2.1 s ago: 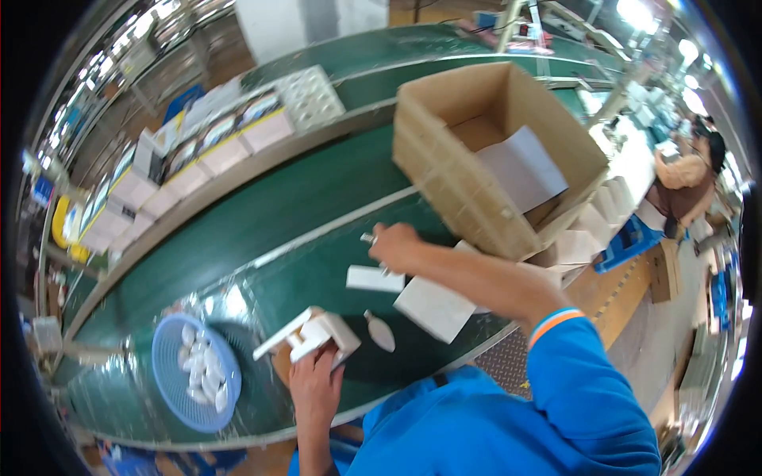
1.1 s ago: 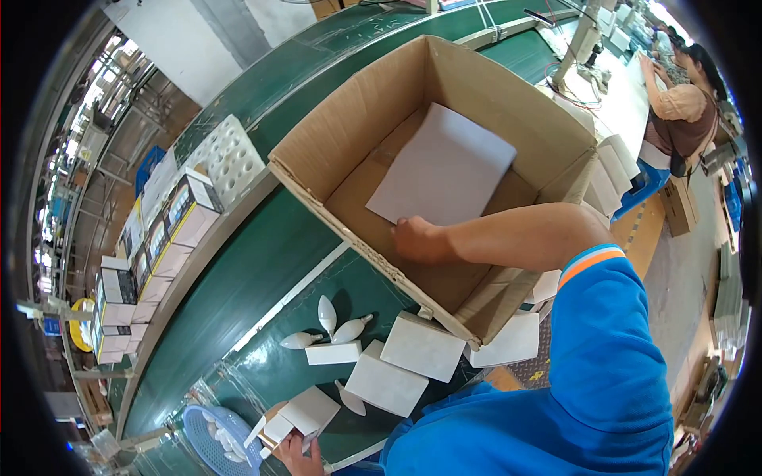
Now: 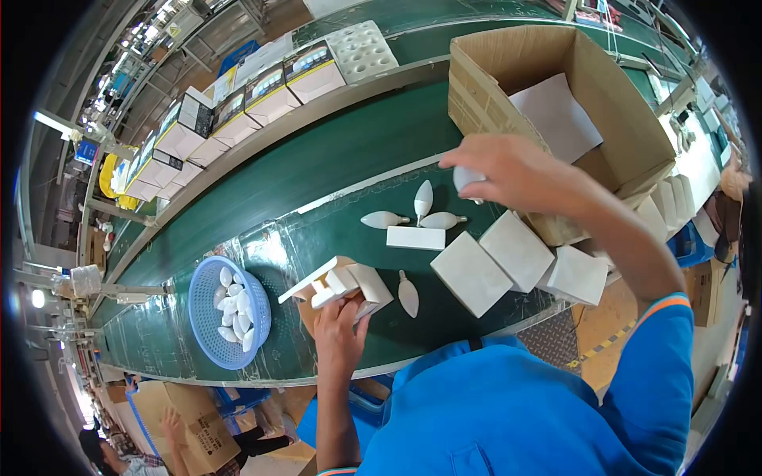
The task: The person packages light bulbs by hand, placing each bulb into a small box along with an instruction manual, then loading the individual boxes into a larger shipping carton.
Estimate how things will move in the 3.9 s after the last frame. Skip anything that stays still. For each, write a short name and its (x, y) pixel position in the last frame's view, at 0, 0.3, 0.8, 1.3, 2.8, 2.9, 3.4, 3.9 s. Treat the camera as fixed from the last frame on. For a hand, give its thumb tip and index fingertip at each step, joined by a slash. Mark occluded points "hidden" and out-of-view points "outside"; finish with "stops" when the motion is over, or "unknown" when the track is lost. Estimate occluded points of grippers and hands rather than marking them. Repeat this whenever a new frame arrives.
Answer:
white candle light bulb: (468, 181) (478, 195) (489, 213) stops
small white bulb box: (342, 281) (342, 281) (341, 295) (349, 296) (341, 276) (341, 276) (346, 282) (363, 284)
left hand: (365, 319)/(360, 299) (364, 318)/(356, 301) (365, 323)/(355, 310) (362, 325)/(356, 315) (355, 317)/(349, 309) (353, 317)/(348, 309) (360, 319)/(358, 308) (365, 329)/(360, 316)
right hand: (473, 189)/(453, 163) (432, 226)/(423, 213) (347, 308)/(322, 302) (347, 313)/(347, 310) (345, 288)/(335, 285) (344, 288)/(337, 284) (346, 296)/(346, 290) (374, 298)/(367, 289)

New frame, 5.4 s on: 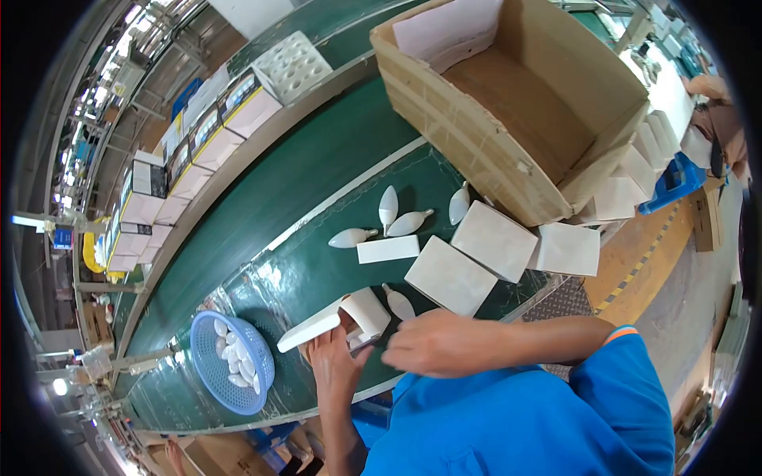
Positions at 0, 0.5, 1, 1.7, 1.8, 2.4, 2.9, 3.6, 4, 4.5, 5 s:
small white 3W bulb box: (388, 249) (388, 249) (392, 248) (387, 232) (379, 246) (385, 399) (354, 406) (353, 412) (343, 411) (345, 413) (356, 402)
left hand: (367, 352)/(343, 321) (360, 350)/(350, 346) (376, 280)/(365, 254) (374, 264)/(359, 238) (376, 282)/(354, 256) (379, 424)/(352, 383) (345, 423)/(318, 397) (347, 430)/(300, 397) (340, 436)/(315, 396) (344, 412)/(322, 407) (348, 407)/(336, 397)
right hand: (412, 362)/(407, 355) (583, 194)/(582, 178) (649, 165)/(651, 155) (642, 185)/(642, 173) (624, 208)/(622, 195) (396, 404)/(375, 367) (379, 419)/(350, 382) (384, 427)/(350, 383) (373, 418)/(344, 398) (349, 423)/(336, 404) (361, 405)/(348, 392)

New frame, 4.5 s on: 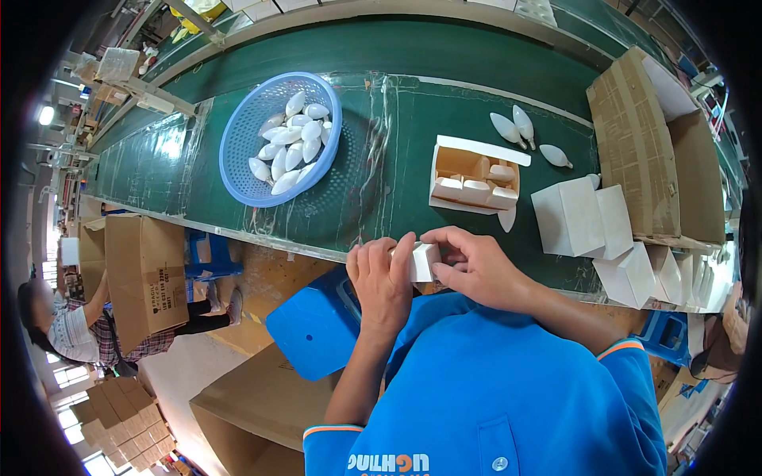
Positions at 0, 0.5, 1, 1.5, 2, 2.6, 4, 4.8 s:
small white 3W bulb box: (419, 262) (421, 260) (418, 257) (417, 261) (405, 251) (430, 271) (366, 277) (293, 263)
left hand: (405, 263)/(408, 234) (405, 262)/(413, 240) (410, 273)/(406, 238) (410, 281)/(405, 246) (407, 264)/(384, 240) (398, 301)/(401, 247) (378, 279)/(385, 235) (322, 276)/(315, 221)
right hand: (436, 271)/(427, 241) (431, 267)/(421, 246) (455, 258)/(435, 244) (442, 265)/(436, 257) (431, 294)/(414, 287) (426, 280)/(412, 269) (412, 276)/(394, 261) (342, 247)/(337, 246)

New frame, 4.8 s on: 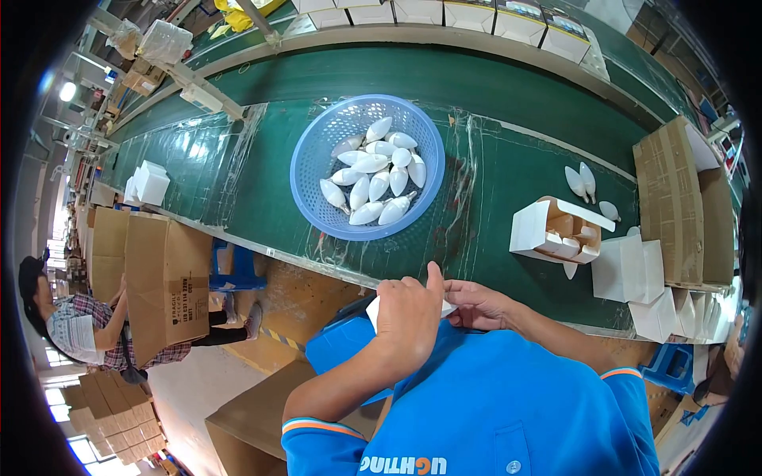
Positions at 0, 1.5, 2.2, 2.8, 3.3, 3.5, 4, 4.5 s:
small white 3W bulb box: (411, 311) (413, 293) (538, 325) (613, 262) (591, 225) (587, 223) (595, 216) (595, 224)
left hand: (425, 320)/(426, 266) (421, 304)/(396, 279) (527, 351)/(537, 310) (559, 254)/(570, 236) (544, 249)/(552, 230) (543, 248)/(549, 230) (544, 248)/(549, 235) (542, 253)/(547, 242)
right hand: (446, 292)/(432, 289) (449, 295)/(439, 250) (576, 348)/(566, 342) (626, 294)/(644, 290) (601, 258)/(614, 250) (601, 247)/(614, 243) (607, 241)/(619, 236) (603, 255)/(614, 255)

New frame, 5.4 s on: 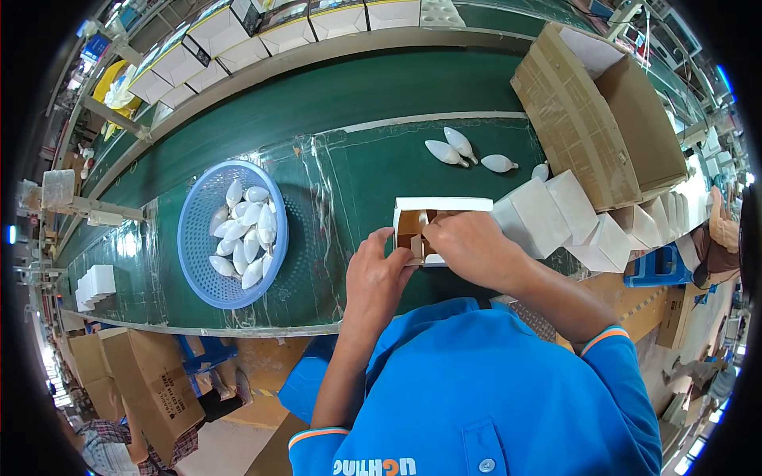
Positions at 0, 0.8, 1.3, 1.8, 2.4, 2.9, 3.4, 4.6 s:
open white multipack box: (431, 231) (452, 231) (433, 230) (480, 140) (644, 101) (614, 116) (607, 113) (607, 113)
left hand: (411, 266)/(407, 255) (402, 277)/(379, 220) (405, 266)/(389, 196) (450, 200)/(391, 147) (639, 113)/(626, 70) (607, 127)/(599, 87) (665, 124)/(642, 67) (583, 329)/(591, 328)
right hand: (441, 243)/(441, 238) (504, 266)/(505, 244) (535, 317)/(538, 302) (632, 272)/(633, 261) (659, 279)/(661, 270) (658, 282)/(660, 272) (659, 273)/(662, 262) (607, 347)/(614, 332)

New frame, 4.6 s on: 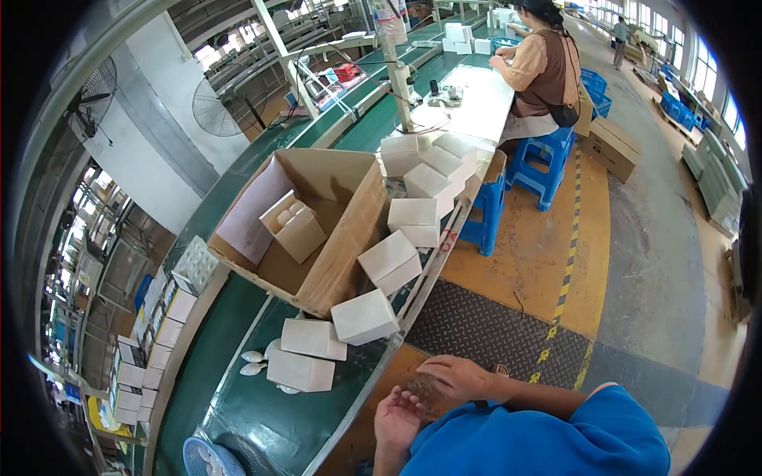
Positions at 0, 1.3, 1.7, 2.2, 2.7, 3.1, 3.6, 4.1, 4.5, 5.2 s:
left hand: (390, 397)/(396, 390) (503, 312)/(511, 306) (473, 325)/(483, 319) (481, 324)/(489, 321) (474, 321)/(482, 319) (459, 328)/(467, 325) (483, 295)/(495, 297) (604, 258)/(611, 260) (627, 250)/(631, 252) (602, 193)/(605, 192)
right hand: (435, 383)/(421, 371) (526, 316)/(519, 308) (495, 330)/(487, 323) (499, 335)/(493, 326) (484, 335)/(478, 327) (474, 338)/(471, 325) (492, 310)/(491, 286) (590, 352)/(588, 351) (573, 372)/(572, 377) (624, 293)/(620, 296)

